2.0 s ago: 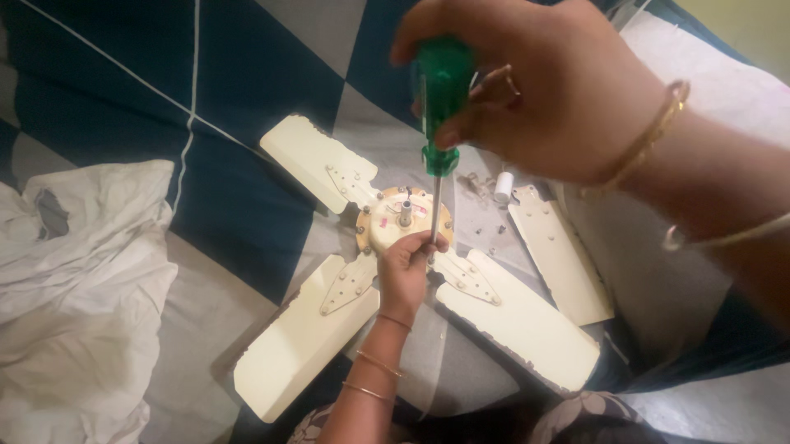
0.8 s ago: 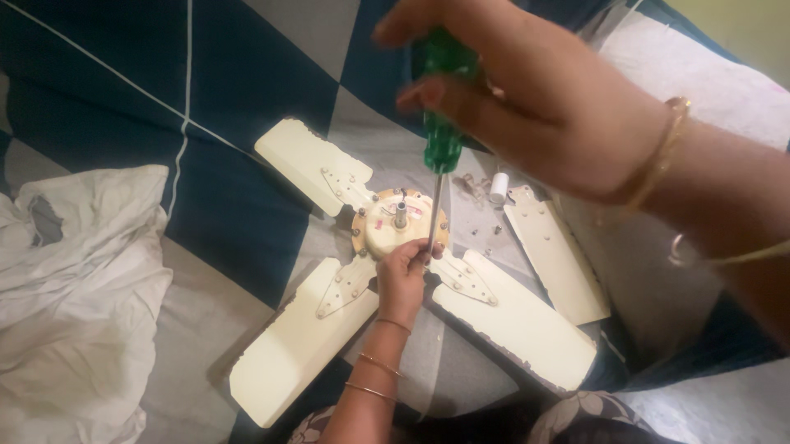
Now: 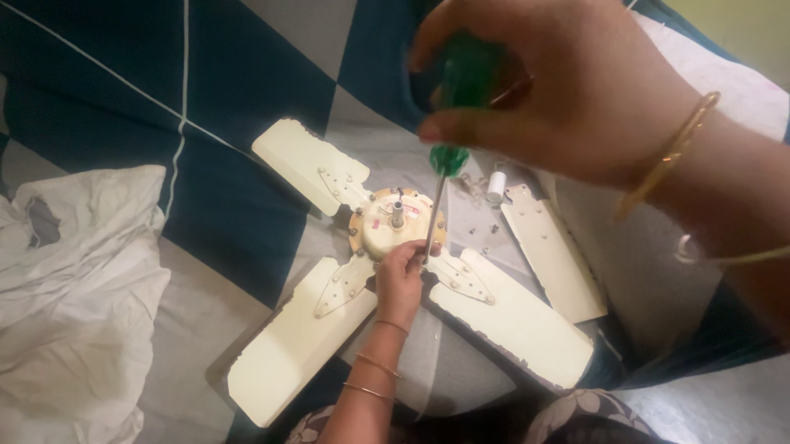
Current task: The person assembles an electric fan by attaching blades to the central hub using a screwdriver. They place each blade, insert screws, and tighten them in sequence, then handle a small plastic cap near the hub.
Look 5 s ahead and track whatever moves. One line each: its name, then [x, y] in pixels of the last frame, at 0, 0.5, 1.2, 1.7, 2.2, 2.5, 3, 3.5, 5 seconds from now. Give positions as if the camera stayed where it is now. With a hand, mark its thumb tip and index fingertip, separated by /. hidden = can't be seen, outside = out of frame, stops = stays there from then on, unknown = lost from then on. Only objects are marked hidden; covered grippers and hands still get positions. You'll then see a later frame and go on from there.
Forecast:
green-handled screwdriver: [447, 163] [442, 155] [453, 169] [458, 174] [461, 185] [547, 171] [596, 201] [534, 213] [452, 236]
cream fan hub with attached blades: [397, 224] [397, 224] [397, 224] [397, 224] [397, 224] [397, 224] [397, 224] [372, 217] [339, 240]
left hand: [420, 255]/[432, 247] [418, 257]/[430, 245] [423, 259]/[433, 251] [420, 257]/[433, 248] [419, 256]/[430, 246] [419, 269]/[423, 250] [420, 260]/[405, 229] [419, 275]/[379, 259] [267, 308]/[292, 278]
right hand: [434, 136]/[430, 73] [436, 114]/[417, 52] [463, 156]/[456, 127] [458, 156]/[463, 99] [469, 150]/[518, 114] [517, 122]/[591, 142] [650, 166]/[649, 170] [590, 218]/[591, 227] [460, 274]/[458, 261]

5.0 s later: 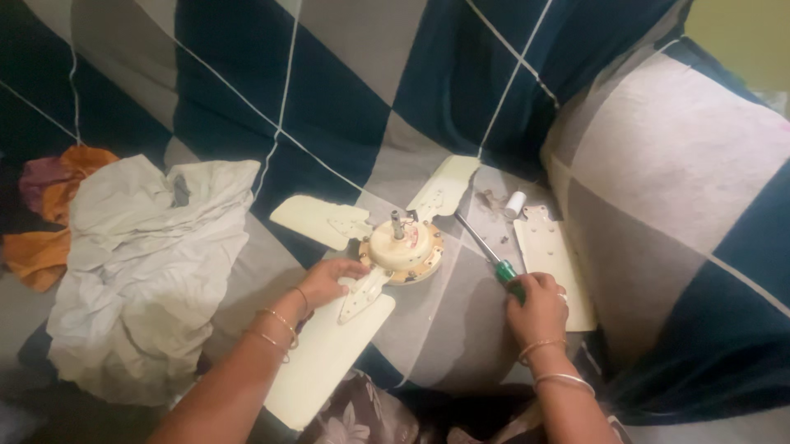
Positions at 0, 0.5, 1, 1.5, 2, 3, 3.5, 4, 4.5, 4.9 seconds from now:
green-handled screwdriver: [491, 255] [488, 259] [502, 247] [475, 249] stops
cream fan hub with attached blades: [402, 247] [407, 255] [432, 236] [441, 239] [408, 237] stops
cream fan blade: [558, 265] [558, 265] [558, 265] [585, 281] [548, 262] [463, 308] [442, 303] [438, 302] stops
left hand: [342, 293]/[365, 273] [412, 309]/[371, 265] [423, 279]/[399, 234] [446, 294]/[428, 259] [449, 302]/[458, 285] [462, 298]/[472, 313] [458, 297]/[466, 317] [456, 302]/[463, 323] [459, 302]/[471, 314] [465, 302]/[472, 319]
right hand: [514, 299]/[513, 286] [514, 305]/[519, 287] [534, 301]/[539, 291] [564, 287]/[572, 271] [551, 297]/[597, 272] [520, 330]/[539, 335] [496, 321]/[510, 306] [541, 294]/[537, 283] [525, 301]/[525, 295] [517, 293]/[522, 284]

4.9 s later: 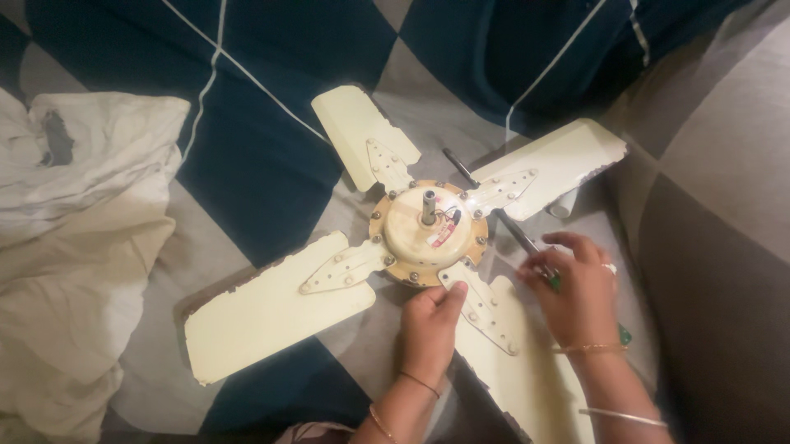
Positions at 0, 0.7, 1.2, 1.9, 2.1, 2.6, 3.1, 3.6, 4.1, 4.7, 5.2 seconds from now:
small metal screw: [605, 260] [605, 260] [596, 254] [584, 247] [499, 236] [480, 260] stops
left hand: [462, 284]/[468, 304] [469, 288]/[475, 310] [467, 287]/[475, 306] [463, 284]/[467, 308] [469, 285]/[478, 301] [478, 289]/[479, 317] [482, 291]/[488, 315] [479, 289]/[486, 313] [481, 290]/[483, 319] [484, 288]/[484, 319] [482, 289]/[488, 310]
right hand: [523, 275]/[529, 266] [479, 265]/[484, 260] [556, 240]/[556, 231] [580, 256]/[582, 245] [517, 250]/[509, 234] [489, 273]/[490, 255] [494, 274]/[490, 257] [487, 275]/[484, 259] [490, 278]/[484, 261] stops

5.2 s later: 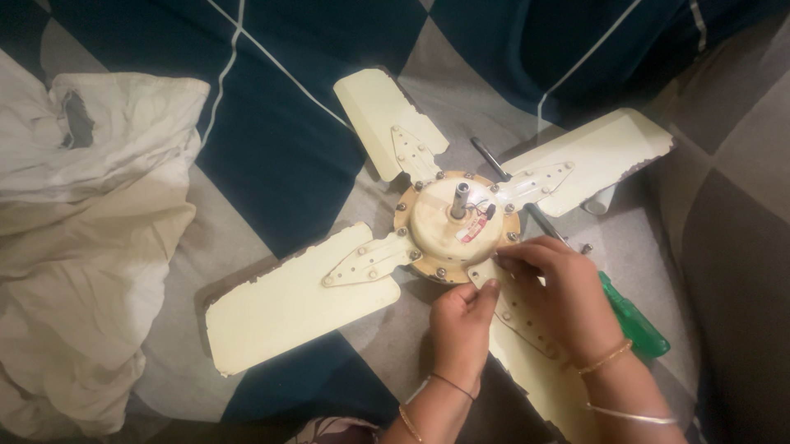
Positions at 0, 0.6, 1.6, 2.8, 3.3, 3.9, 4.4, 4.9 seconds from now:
green-handled screwdriver: [573, 252] [573, 252] [577, 236] [762, 177] [728, 153] [717, 156] [734, 147] [739, 143]
cream fan blade: [543, 372] [544, 371] [568, 357] [597, 358] stops
small metal screw: [496, 254] [493, 253] [515, 246] [515, 246] [515, 246] [521, 245] stops
left hand: [495, 284]/[501, 306] [494, 282]/[502, 301] [505, 270]/[513, 288] [511, 263]/[516, 282] [515, 263]/[511, 291] [516, 262]/[515, 292] stops
right hand: [510, 272]/[502, 250] [503, 266]/[503, 251] [588, 261]/[574, 254] [788, 154]/[764, 159] [717, 124]/[702, 140] [699, 132]/[687, 147] [707, 121]/[693, 135] [705, 125]/[690, 136]

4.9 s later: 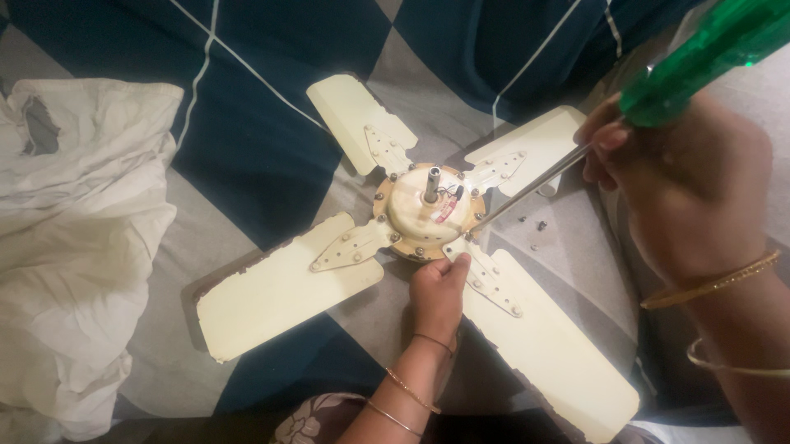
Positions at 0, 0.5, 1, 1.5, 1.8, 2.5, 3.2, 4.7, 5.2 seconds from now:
green-handled screwdriver: [612, 128] [600, 134] [596, 120] [527, 76] [460, 54] [589, 97] [584, 96] [567, 106] [591, 113]
right hand: [601, 120]/[591, 130] [582, 129]/[581, 136] [570, 124]/[593, 119] [537, 142]/[550, 142] [459, 126]/[454, 137] [513, 186]/[511, 172] [506, 187]/[505, 175] [486, 200]/[506, 200] [496, 182]/[502, 198]

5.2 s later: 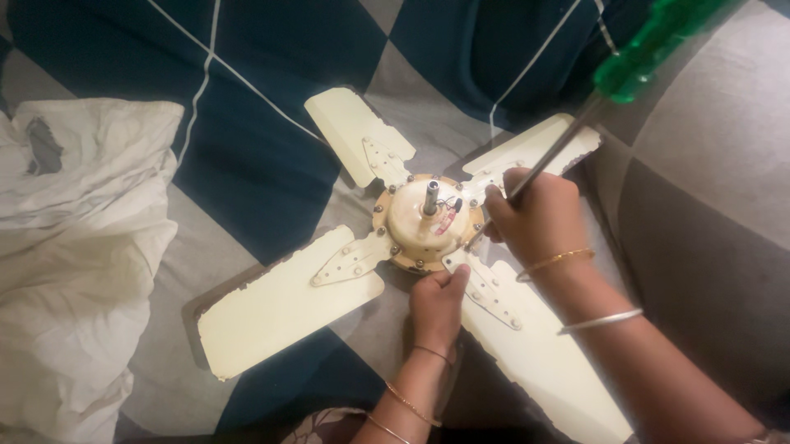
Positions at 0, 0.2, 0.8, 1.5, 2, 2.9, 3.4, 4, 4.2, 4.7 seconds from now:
green-handled screwdriver: [578, 123] [571, 116] [485, 123] [477, 131] [506, 137] [507, 149] [525, 156] [598, 240] [628, 286] [512, 255]
cream fan blade: [541, 350] [527, 352] [493, 353] stops
left hand: [464, 267]/[468, 289] [465, 266]/[464, 296] [509, 133]/[508, 135] [482, 159]/[495, 168] [439, 241]/[446, 232] [450, 247]/[451, 241] [452, 246]/[453, 241] [447, 250]/[450, 240] [438, 258]/[441, 236] [413, 264]/[421, 249]
right hand: [489, 192]/[495, 208] [488, 181]/[497, 206] [443, 194]/[463, 167] [473, 32]/[469, 5] [548, 90]/[534, 30] [524, 83]/[552, 61] [547, 132]/[562, 108] [638, 259]/[669, 258] [675, 303]/[710, 306] [535, 284]/[544, 282]

